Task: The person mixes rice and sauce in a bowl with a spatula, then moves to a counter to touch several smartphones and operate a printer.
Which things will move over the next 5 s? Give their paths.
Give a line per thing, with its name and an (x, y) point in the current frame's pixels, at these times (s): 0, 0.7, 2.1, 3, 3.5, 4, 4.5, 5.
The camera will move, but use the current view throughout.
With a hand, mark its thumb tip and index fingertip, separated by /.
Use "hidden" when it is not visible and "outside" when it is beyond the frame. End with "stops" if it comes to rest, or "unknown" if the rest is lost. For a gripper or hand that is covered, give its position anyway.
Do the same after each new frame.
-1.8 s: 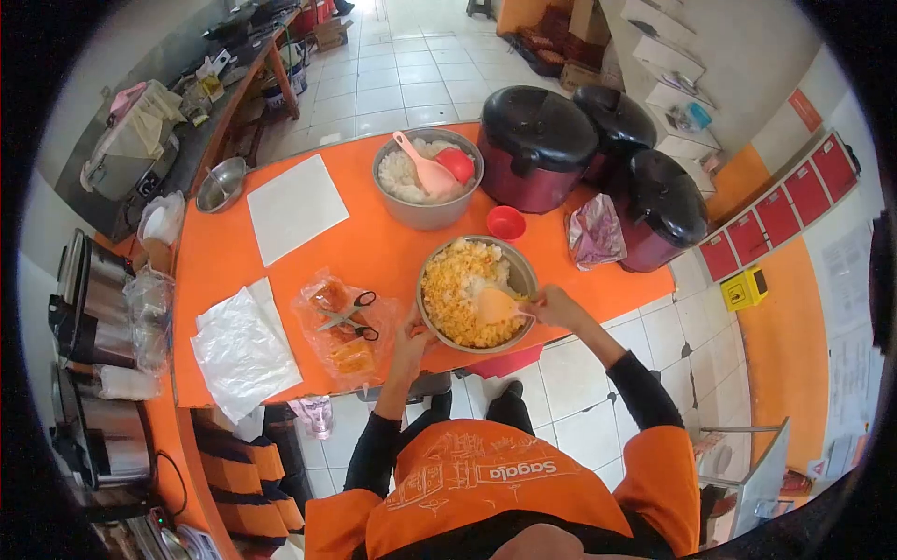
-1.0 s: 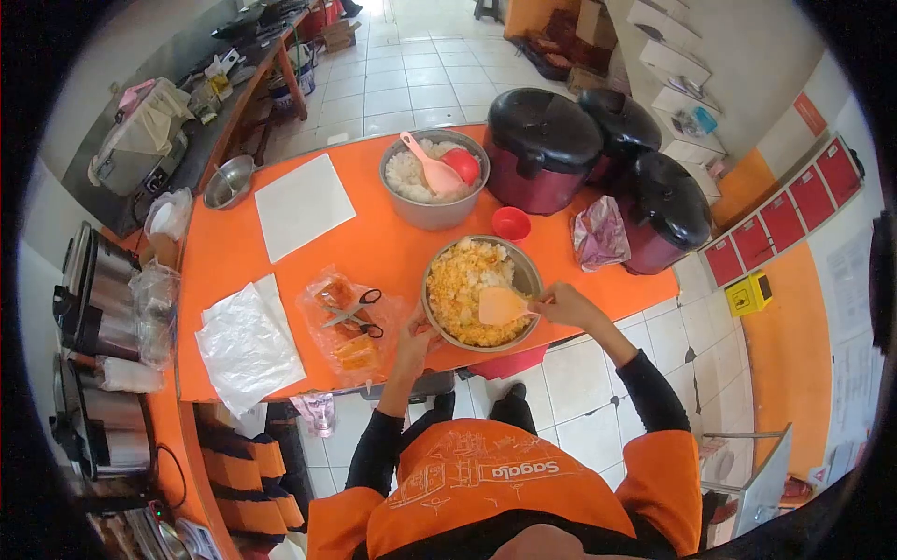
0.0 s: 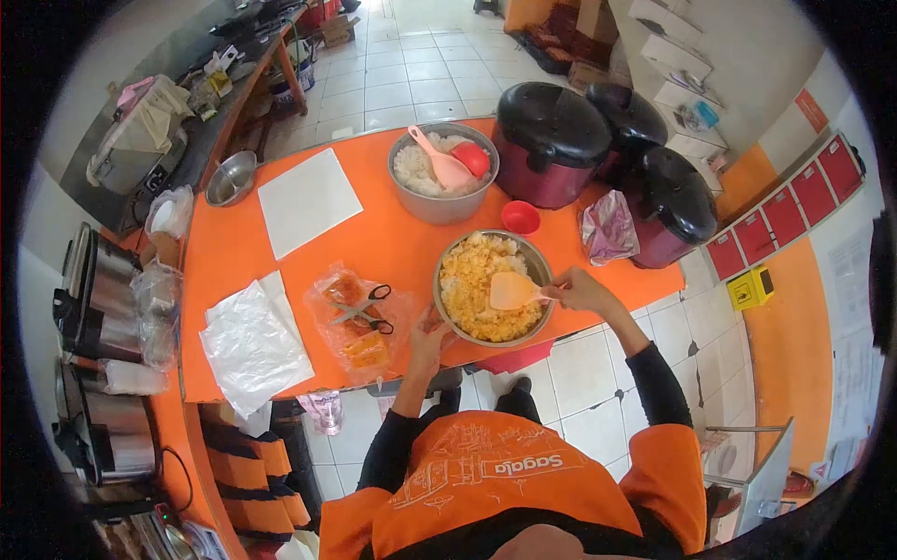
light orange plastic rice spatula: (519, 291) (523, 278) (524, 283) (513, 266) (500, 286) (504, 301) (525, 279) (479, 299)
left hand: (452, 322)/(437, 301) (480, 339)/(465, 320) (470, 338)/(465, 327) (470, 333)/(463, 317) (470, 335)/(453, 310) (460, 328)/(448, 303) stops
right hand: (547, 291)/(547, 297) (532, 272)/(533, 262) (520, 312)/(524, 315) (522, 287)/(522, 278) (517, 298)/(517, 292) (527, 300)/(532, 299) (542, 274)/(551, 274) (496, 295)/(511, 294)

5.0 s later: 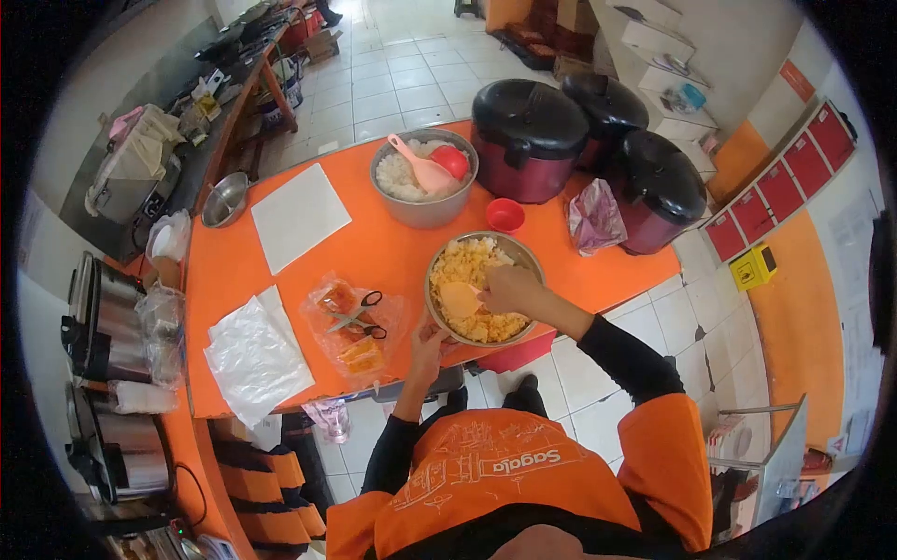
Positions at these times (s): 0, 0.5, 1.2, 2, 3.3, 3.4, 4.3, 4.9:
metal bowl of yellow seasoned rice: (485, 288) (485, 289) (494, 292) (496, 288) (507, 290) (513, 291) (506, 295) (514, 295)
light orange plastic rice spatula: (464, 298) (500, 291) (522, 259) (488, 303) (495, 292) (507, 291) (546, 292) (546, 293)
left hand: (451, 325)/(438, 300) (449, 326)/(436, 299) (454, 329)/(441, 315) (466, 338)/(452, 326) (485, 342)/(469, 330) (495, 353)/(487, 335) (460, 335)/(456, 322) (454, 361)/(458, 347)
right hand: (481, 293)/(496, 290) (520, 288)/(527, 289) (534, 267)/(543, 263) (494, 339)/(496, 335) (498, 283)/(515, 275) (510, 283)/(525, 274) (547, 309)/(555, 316) (567, 302)/(575, 298)

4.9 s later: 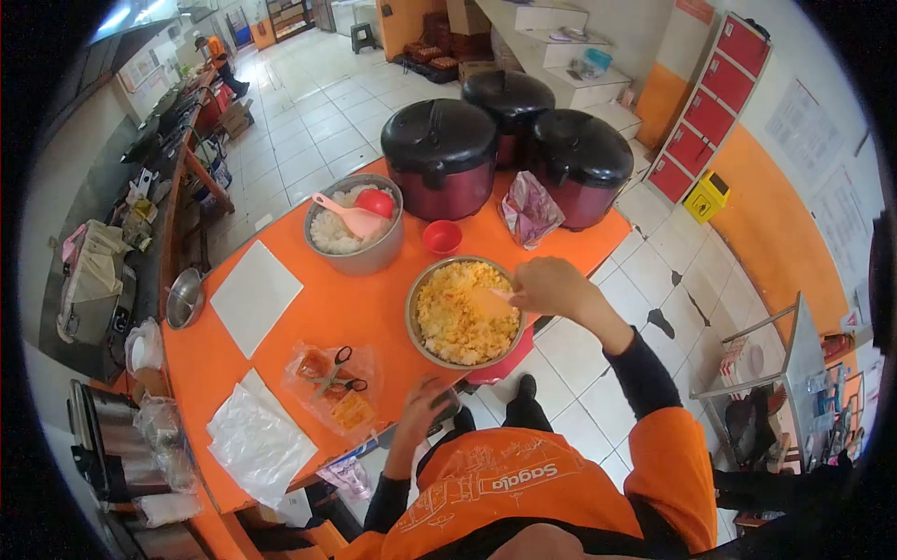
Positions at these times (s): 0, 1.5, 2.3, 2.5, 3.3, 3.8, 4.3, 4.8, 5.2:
light orange plastic rice spatula: (495, 301) (475, 284) (466, 284) (441, 269) (474, 306) (507, 281) (460, 287) (477, 295) (477, 309)
left hand: (435, 390)/(436, 375) (410, 334)/(413, 327) (403, 334)/(413, 322) (405, 327)/(414, 317) stops
right hand: (517, 302)/(524, 296) (490, 291)/(499, 286) (506, 288)/(510, 279) (467, 271)/(471, 261) (496, 316)/(499, 309) (523, 277)/(528, 270) (480, 308)/(484, 306) (494, 296)/(498, 287) (493, 302)/(502, 294)

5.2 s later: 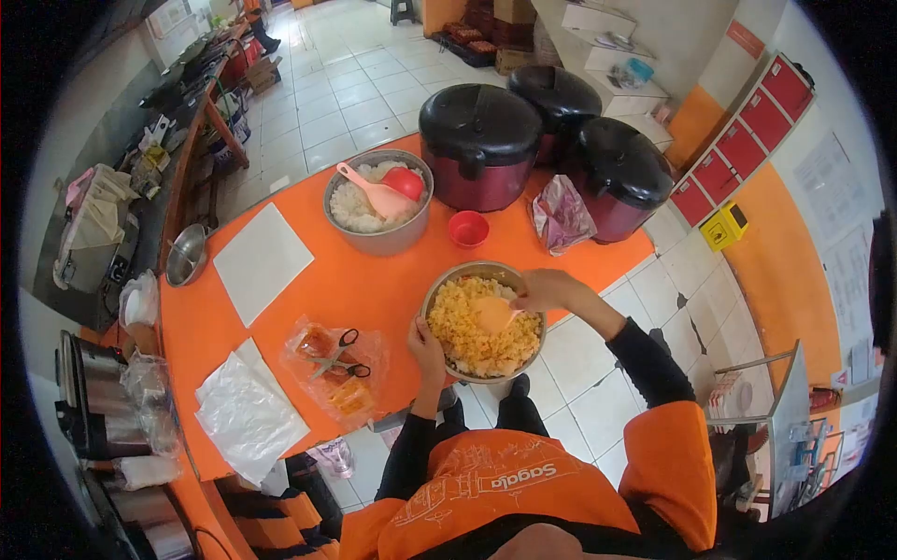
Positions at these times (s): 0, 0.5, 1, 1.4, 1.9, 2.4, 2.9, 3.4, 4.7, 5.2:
light orange plastic rice spatula: (499, 312) (489, 306) (486, 317) (484, 310) (493, 260) (475, 330) (480, 271) (463, 288) stops
right hand: (517, 308)/(526, 301) (498, 293)/(511, 290) (502, 314)/(518, 310) (493, 302)/(500, 294) (503, 264)/(507, 253) (474, 372)/(475, 369) (508, 262)/(511, 251) (484, 303)/(489, 297) (461, 286)/(470, 281) (466, 280)/(470, 274)

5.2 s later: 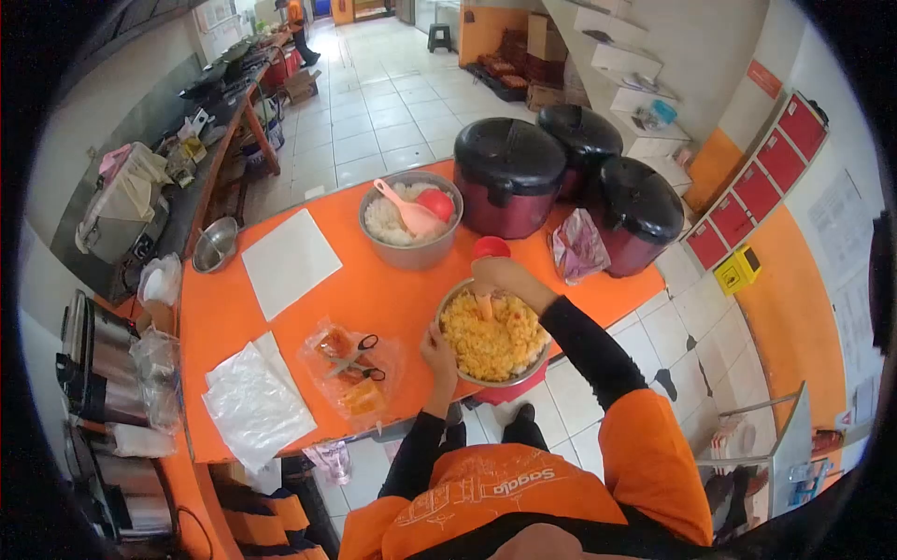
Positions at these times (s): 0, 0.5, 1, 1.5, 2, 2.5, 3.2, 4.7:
light orange plastic rice spatula: (484, 302) (468, 308) (474, 290) (483, 301) (506, 289) (490, 325) (481, 309) (516, 302)
right hand: (485, 299)/(490, 294) (484, 315)/(483, 300) (485, 297)/(491, 297) (490, 299)/(484, 298) (510, 292)/(513, 286) (500, 356)/(504, 356) (494, 299)/(506, 288) (533, 293)/(545, 287)

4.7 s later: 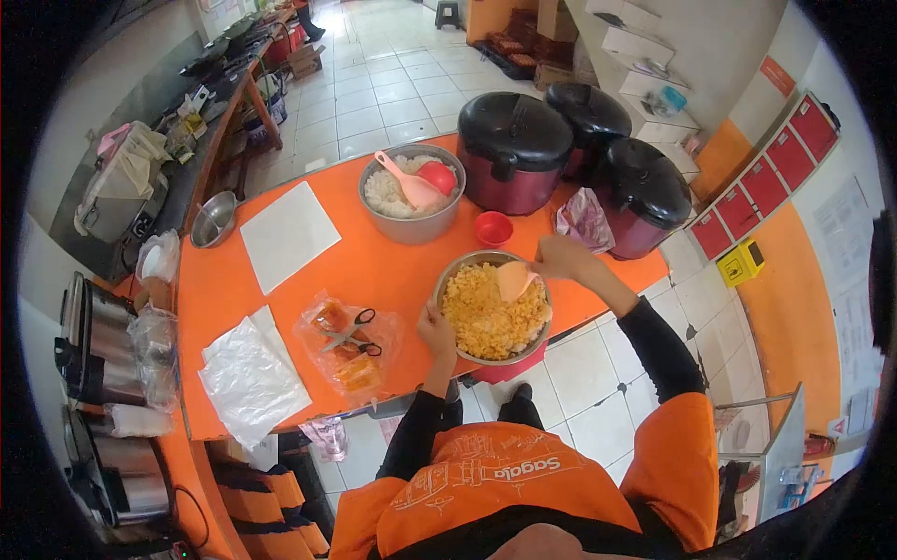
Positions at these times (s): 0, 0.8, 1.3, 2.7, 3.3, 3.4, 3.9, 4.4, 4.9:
light orange plastic rice spatula: (517, 279) (508, 300) (553, 292) (522, 287) (485, 284) (487, 286) (509, 324) (487, 307) (511, 308)
left hand: (429, 300)/(441, 302) (434, 326)/(438, 315) (438, 274)/(447, 273) (426, 308)/(441, 309) stops
right hand: (535, 270)/(548, 264) (532, 307)/(543, 308) (568, 303)/(579, 306) (542, 298)/(554, 293) (494, 294)/(497, 290) (498, 315)/(501, 313) (506, 367)/(512, 369) (508, 311)/(512, 297) (528, 305)/(537, 312)

